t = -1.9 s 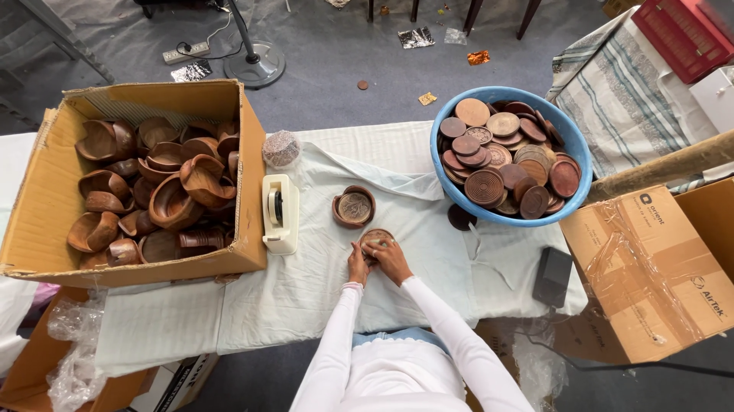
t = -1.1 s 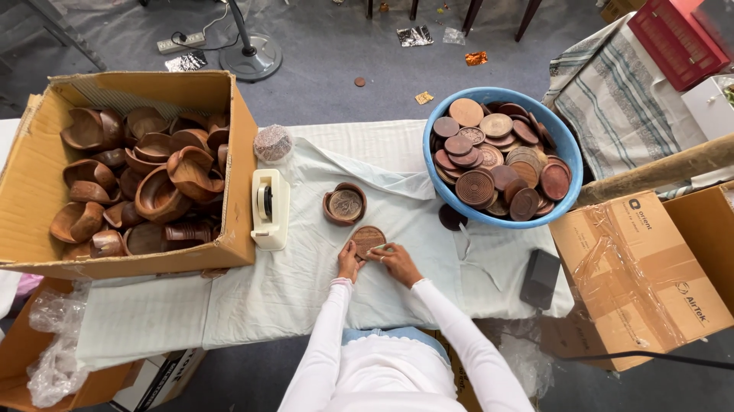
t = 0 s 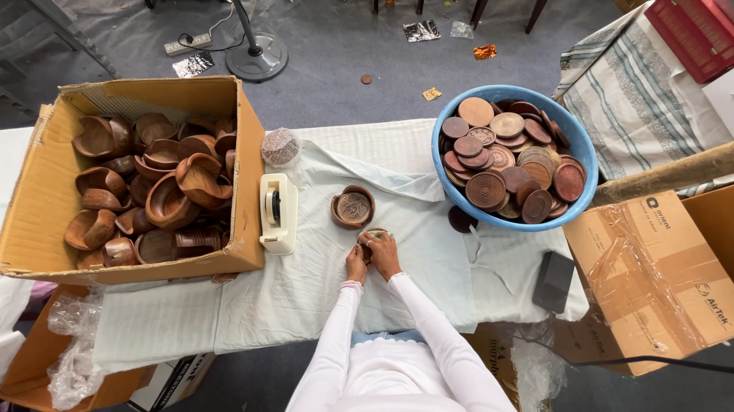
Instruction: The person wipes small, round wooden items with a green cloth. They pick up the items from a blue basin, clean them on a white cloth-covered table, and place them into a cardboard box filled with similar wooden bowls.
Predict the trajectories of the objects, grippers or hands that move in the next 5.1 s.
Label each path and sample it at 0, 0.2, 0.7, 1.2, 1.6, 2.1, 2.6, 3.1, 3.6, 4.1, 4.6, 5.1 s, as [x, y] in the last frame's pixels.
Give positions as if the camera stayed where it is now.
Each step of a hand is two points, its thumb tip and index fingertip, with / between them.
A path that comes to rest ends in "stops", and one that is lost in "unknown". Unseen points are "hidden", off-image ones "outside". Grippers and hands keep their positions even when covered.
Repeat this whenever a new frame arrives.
green cloth: [377, 236] [375, 236] [401, 258] [403, 245] [400, 245] [370, 244] [381, 248] [387, 237] [362, 252] [401, 242] [380, 242] [371, 246]
right hand: [368, 246]/[360, 233] [377, 245]/[369, 229] [378, 263]/[380, 247] [366, 261]/[383, 232] [381, 253]/[382, 234] [368, 249]/[362, 242] [375, 264]/[364, 253] [389, 238]/[382, 232] [369, 252]/[357, 244] [390, 247]/[386, 234] [378, 241]/[372, 233] [376, 249]/[367, 239]

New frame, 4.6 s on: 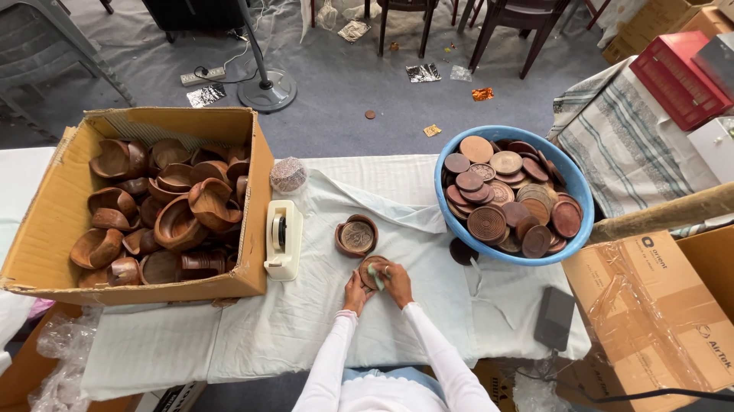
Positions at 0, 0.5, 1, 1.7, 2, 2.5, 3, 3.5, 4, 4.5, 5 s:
right hand: [378, 273]/[373, 264] [376, 281]/[368, 271] [365, 275]/[366, 257] [357, 275]/[362, 254] [373, 291]/[364, 275] [370, 269]/[370, 258] [384, 282]/[379, 262] [363, 290]/[355, 270] [368, 268]/[366, 251] [373, 285]/[368, 266] [360, 279]/[355, 261]

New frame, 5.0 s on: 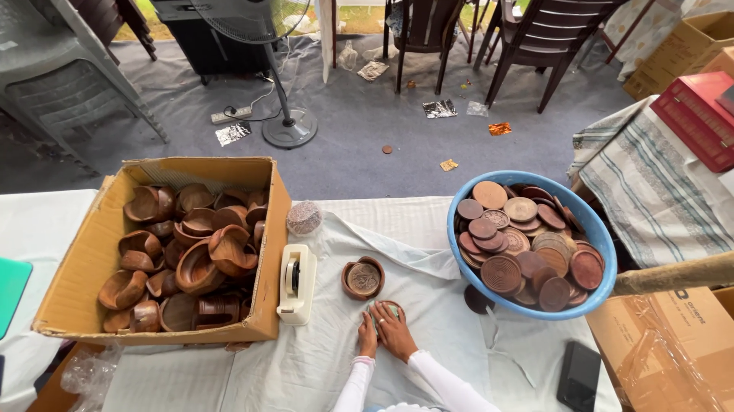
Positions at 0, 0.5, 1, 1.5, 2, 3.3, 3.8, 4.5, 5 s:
round wooden coaster: [388, 314] [381, 318] [382, 321] [390, 320] [388, 321] [396, 316] [394, 293] [384, 318] [391, 320]
green cloth: [391, 311] [392, 316] [401, 320] [395, 325] [391, 317] [416, 318] [389, 311] [383, 303] [387, 304]
left hand: [364, 308]/[376, 307] [367, 312]/[377, 311] [366, 310]/[374, 309] [369, 310]/[378, 308] [366, 306]/[373, 302] [385, 314]/[376, 307] [382, 306]/[385, 299] [384, 315]/[385, 307] [389, 323]/[390, 311]
right hand: [377, 325]/[372, 306] [384, 320]/[381, 301] [394, 327]/[386, 309] [393, 338]/[383, 318] [378, 330]/[372, 310] [406, 318]/[410, 303] [393, 326]/[394, 306] [390, 312]/[387, 291] [390, 305]/[380, 298]

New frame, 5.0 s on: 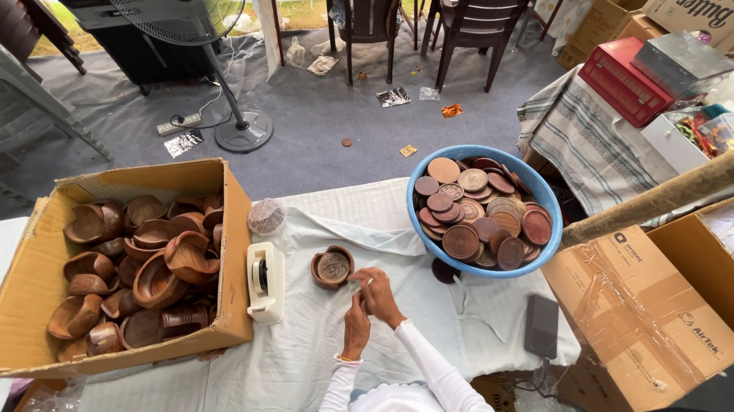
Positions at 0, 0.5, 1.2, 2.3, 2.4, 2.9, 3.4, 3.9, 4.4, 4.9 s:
round wooden coaster: [365, 298] hidden hidden [361, 290] [364, 288] [361, 289] [359, 290] [352, 273] [373, 296] [357, 274]
green cloth: [359, 282] [346, 275] [351, 277] [356, 274] [366, 267] [353, 278] [357, 272] [369, 272] stops
left hand: [364, 301]/[363, 289] [363, 283]/[362, 281] [367, 283]/[370, 277] [367, 287]/[366, 281] [368, 288]/[365, 275] [362, 286]/[361, 279] [362, 286]/[359, 277] [345, 269]/[341, 264] [365, 280]/[365, 270] [341, 272]/[346, 267]
right hand: [361, 282]/[352, 277] [354, 280]/[345, 266] [356, 282]/[345, 274] [363, 273]/[354, 269] [375, 265]/[364, 264] [353, 284]/[349, 267] [362, 271]/[356, 264] [367, 278]/[375, 259] [368, 266]/[359, 260] [363, 281]/[378, 258]

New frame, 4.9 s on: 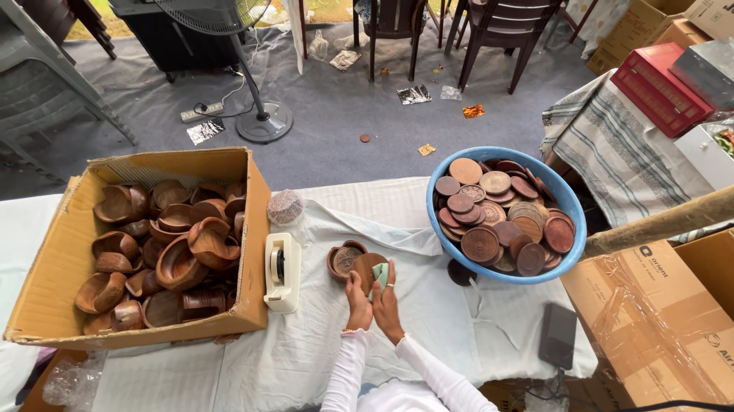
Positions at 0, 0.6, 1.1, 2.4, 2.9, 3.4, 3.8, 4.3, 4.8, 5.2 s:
round wooden coaster: [369, 272] [372, 287] [371, 264] [370, 268] [373, 291] [363, 269] [378, 291] [364, 282] [381, 304] [367, 285]
green cloth: [380, 276] [375, 273] [380, 271] [387, 269] [375, 274] [373, 290] [386, 270] [379, 274] [378, 283] [385, 287]
left hand: [354, 269]/[359, 264] [357, 268]/[365, 268] [363, 263]/[360, 255] [368, 259]/[362, 255] [363, 273]/[370, 276] [357, 268]/[351, 262] [371, 281]/[371, 274] [349, 272]/[358, 273] [374, 286]/[370, 277] [353, 271]/[352, 262]
right hand: [375, 279]/[392, 258] [377, 269]/[369, 261] [376, 274]/[397, 251] [388, 270]/[397, 253] [376, 270]/[367, 264] [371, 294]/[385, 272] [390, 261]/[386, 247] [381, 272]/[378, 259] [379, 281]/[371, 271] [385, 287]/[387, 267]

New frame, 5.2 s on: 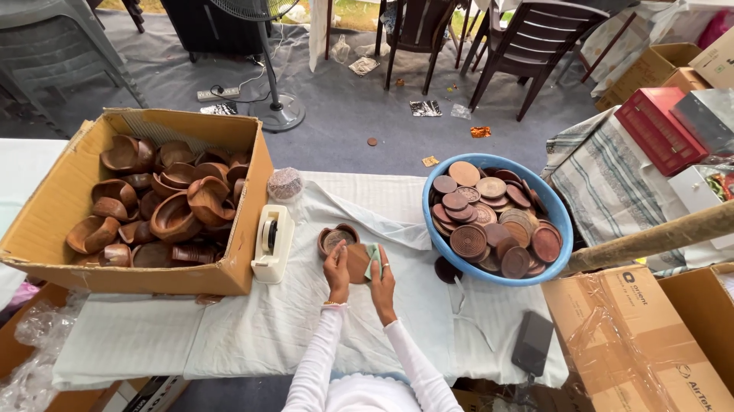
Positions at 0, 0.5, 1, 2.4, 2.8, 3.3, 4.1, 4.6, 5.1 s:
round wooden coaster: [357, 263] [373, 285] [365, 259] [364, 263] [341, 250] [369, 289] [367, 293] [371, 292] [365, 291]
green cloth: [374, 263] [374, 265] [379, 262] [379, 260] [380, 268] [362, 290] [367, 294] [359, 297] [370, 278]
left hand: [345, 247]/[345, 240] [368, 267]/[371, 274] [352, 253]/[357, 252] [351, 255]/[357, 252] [319, 256]/[327, 247] [355, 278]/[366, 275] [346, 285]/[364, 283] [338, 286]/[358, 281] [335, 284]/[365, 279]
right hand: [374, 262]/[378, 245] [379, 257]/[371, 253] [379, 266]/[391, 248] [378, 264]/[387, 246] [381, 270]/[385, 255] [367, 301]/[360, 287] [369, 303]/[360, 285] [358, 303]/[349, 287] [369, 288]/[365, 271]

